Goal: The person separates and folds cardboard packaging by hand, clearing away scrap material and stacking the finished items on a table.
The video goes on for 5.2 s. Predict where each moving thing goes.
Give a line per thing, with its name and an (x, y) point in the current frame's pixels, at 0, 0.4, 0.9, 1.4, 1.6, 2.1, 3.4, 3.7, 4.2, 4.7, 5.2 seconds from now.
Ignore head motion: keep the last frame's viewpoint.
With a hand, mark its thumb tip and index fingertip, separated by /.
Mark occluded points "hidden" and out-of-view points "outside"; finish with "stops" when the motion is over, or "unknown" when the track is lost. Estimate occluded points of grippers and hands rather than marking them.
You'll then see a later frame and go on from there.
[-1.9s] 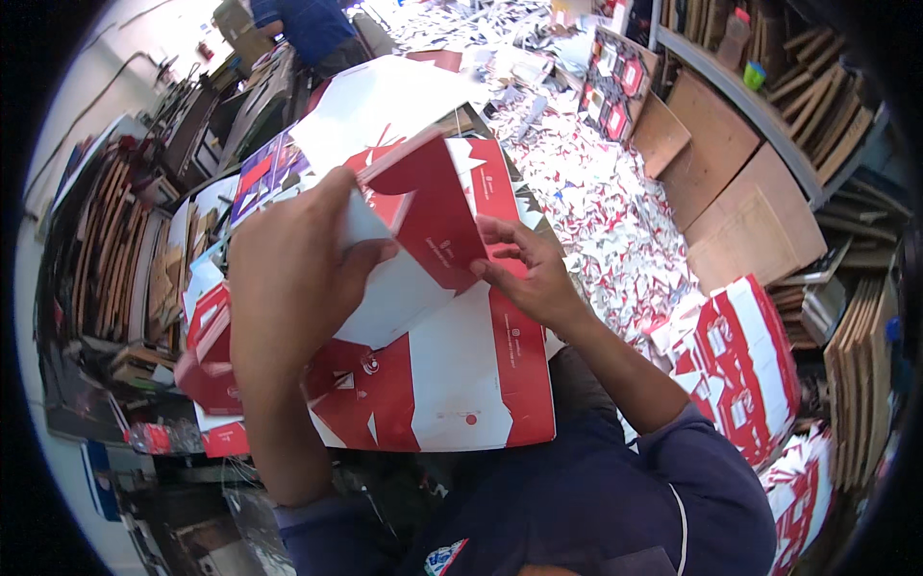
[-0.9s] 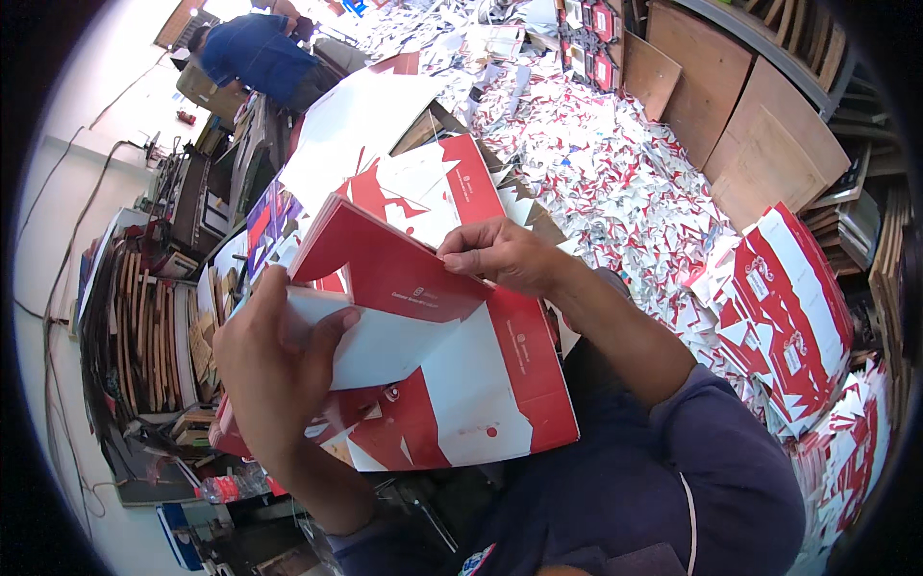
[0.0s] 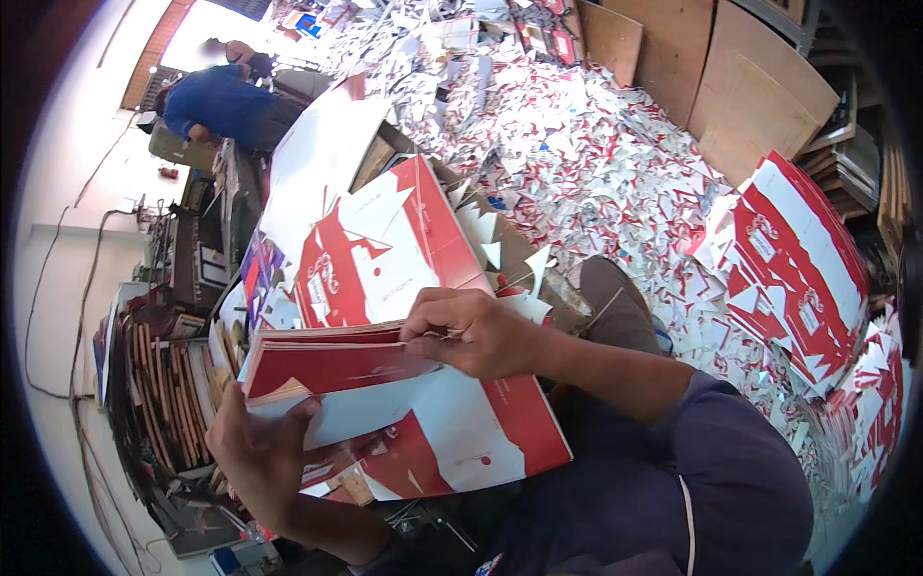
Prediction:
stack of red and white cardboard box blanks: (353, 400) (346, 414) (346, 407) (353, 419) (348, 412) (346, 428) (345, 423) (349, 419) (353, 417) (336, 417) (174, 394)
left hand: (301, 407)/(249, 384) (309, 429)/(236, 399) (303, 424)/(230, 395) (315, 436)/(244, 408) (317, 426)/(252, 407) (342, 431)/(285, 445) (311, 441)/(238, 417) (321, 431)/(257, 408) (313, 445)/(241, 410) (277, 436)/(214, 414) (138, 472)/(136, 484)
right hand: (416, 355)/(411, 346) (408, 358)/(411, 357) (495, 235)/(492, 246) (500, 222)/(518, 164) (419, 349)/(398, 328) (417, 347)/(417, 355) (415, 358)/(401, 348) (408, 349)/(400, 349) (401, 308)/(396, 317) (460, 246)/(460, 256) (393, 220)/(404, 115)

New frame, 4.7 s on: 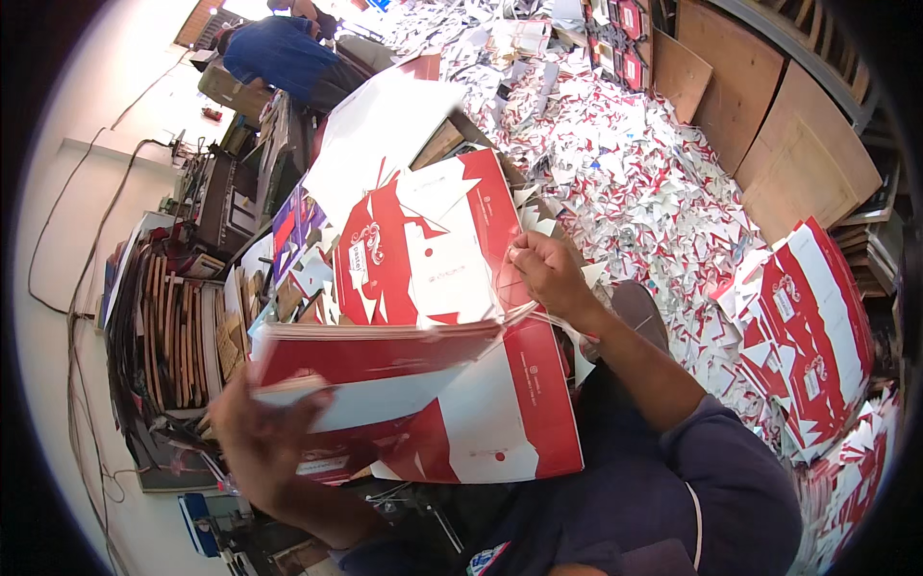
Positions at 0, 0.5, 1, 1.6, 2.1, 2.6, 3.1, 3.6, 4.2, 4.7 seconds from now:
stack of red and white cardboard box blanks: (368, 392) (192, 337) (246, 363) (244, 385) (262, 366) (254, 344) (305, 352) (319, 322) (330, 337) (324, 358)
left hand: (302, 400)/(238, 367) (136, 411)/(129, 422) (228, 411)/(222, 403) (230, 422)/(225, 411) (237, 413)/(229, 409) (258, 436)/(255, 422) (318, 415)/(319, 423) (302, 388)/(287, 378) (303, 403)/(283, 390) (306, 407)/(284, 395)
right hand: (518, 246)/(514, 257) (485, 211)/(508, 111) (192, 275)/(220, 194) (170, 123)/(176, 165) (285, 27)/(305, 48) (335, 218)/(338, 83) (312, 294)/(288, 259) (397, 171)/(352, 108) (399, 203)/(392, 159) (320, 132)/(370, 168)

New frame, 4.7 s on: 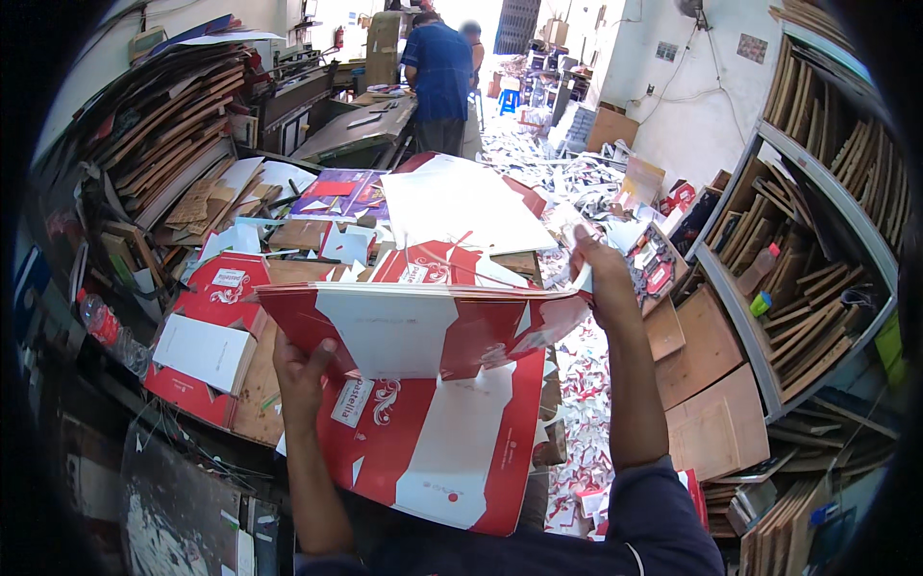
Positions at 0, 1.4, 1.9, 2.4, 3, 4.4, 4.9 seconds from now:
stack of red and white cardboard box blanks: (425, 324) (385, 339) (353, 358) (369, 362) (355, 372) (344, 362) (349, 368)
left hand: (331, 339)/(308, 309) (282, 328)/(273, 301) (272, 329)/(259, 307) (280, 333)/(252, 307) (288, 345)/(259, 322) (310, 363)/(263, 355) (319, 360)/(271, 357)
right hand: (586, 225)/(579, 264) (499, 315)/(506, 270) (351, 321)/(358, 236) (328, 336)/(326, 306) (331, 336)/(341, 317) (350, 333)/(335, 319) (354, 323)/(334, 313)

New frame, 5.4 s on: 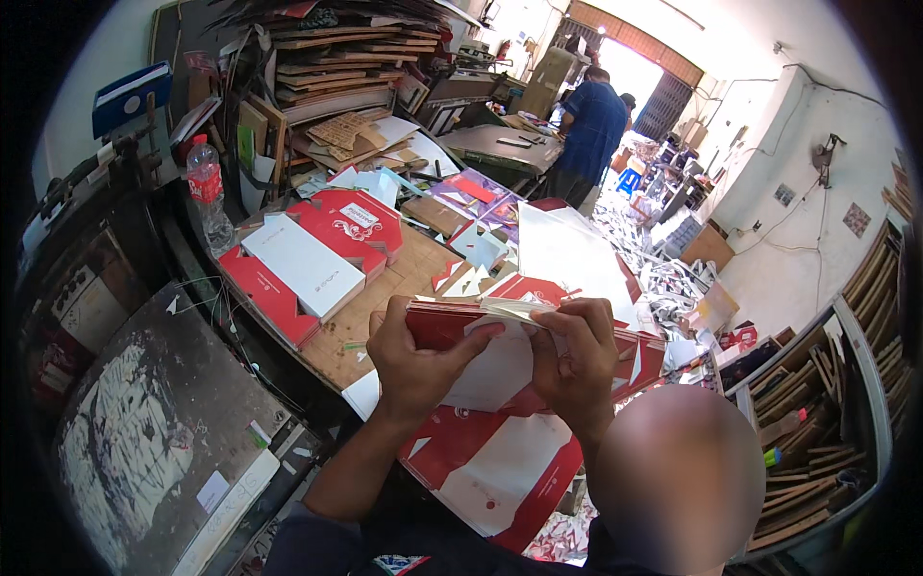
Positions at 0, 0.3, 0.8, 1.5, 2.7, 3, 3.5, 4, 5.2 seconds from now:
stack of red and white cardboard box blanks: (519, 353) (516, 357) (521, 359) (515, 355) (517, 337) (511, 349) (507, 360) (502, 366) (501, 371)
red cardboard offcut strips: hidden hidden hidden hidden (427, 364) (533, 273) (506, 331) hidden hidden
bunch of red and white cardboard trim strips: hidden hidden hidden hidden hidden hidden hidden (453, 355) (472, 365)
left hand: (491, 334)/(435, 310) (484, 334)/(430, 307) (478, 335)/(424, 314) (479, 320)/(433, 302) (439, 247)/(427, 269) (454, 283)/(436, 264) (445, 302)/(425, 269) (432, 305)/(401, 265) (445, 310)/(417, 282)
right hand: (536, 326)/(541, 315) (531, 325)/(537, 308) (522, 324)/(531, 307) (498, 326)/(515, 312) (464, 370)/(475, 365) (567, 283)/(538, 298) (585, 252)/(534, 282) (457, 283)/(452, 283) (452, 280)/(452, 295)

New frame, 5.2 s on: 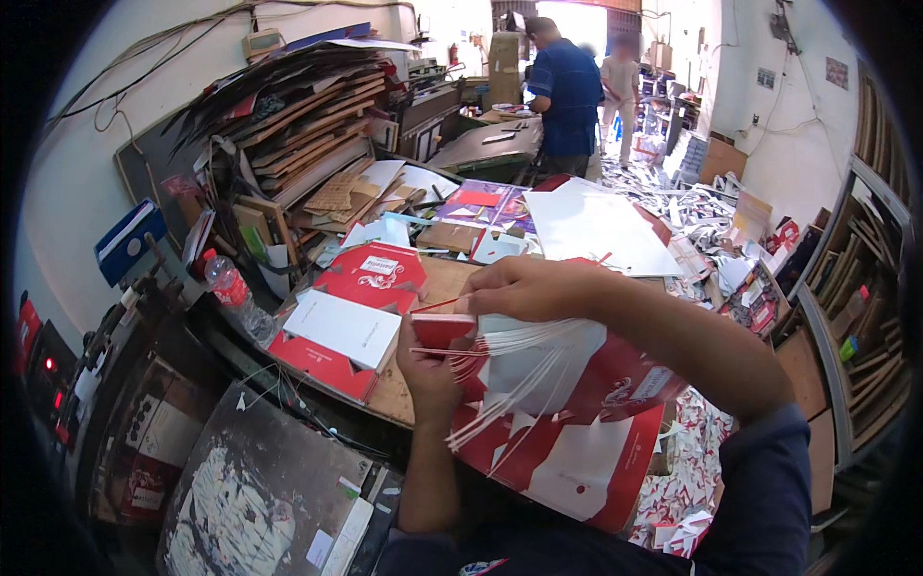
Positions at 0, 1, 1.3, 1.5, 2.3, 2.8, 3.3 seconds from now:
stack of red and white cardboard box blanks: (541, 363) (544, 360) (545, 356) (541, 351) (574, 351) (577, 366) (582, 364)
bunch of red and white cardboard trim strips: (512, 367) (523, 362) (518, 367) (531, 282) (508, 233) (569, 215) hidden
left hand: (470, 327)/(438, 310) (472, 326)/(426, 299) (469, 331)/(425, 298) (466, 328)/(424, 304) (586, 343)/(557, 312) (603, 356)/(566, 323) (605, 354)/(564, 321)
right hand: (465, 299)/(473, 310) (631, 338)/(619, 245) (564, 328)/(555, 299) (580, 300)/(579, 288) (542, 252)/(544, 280) (599, 225)/(611, 247) (638, 263)/(628, 278)

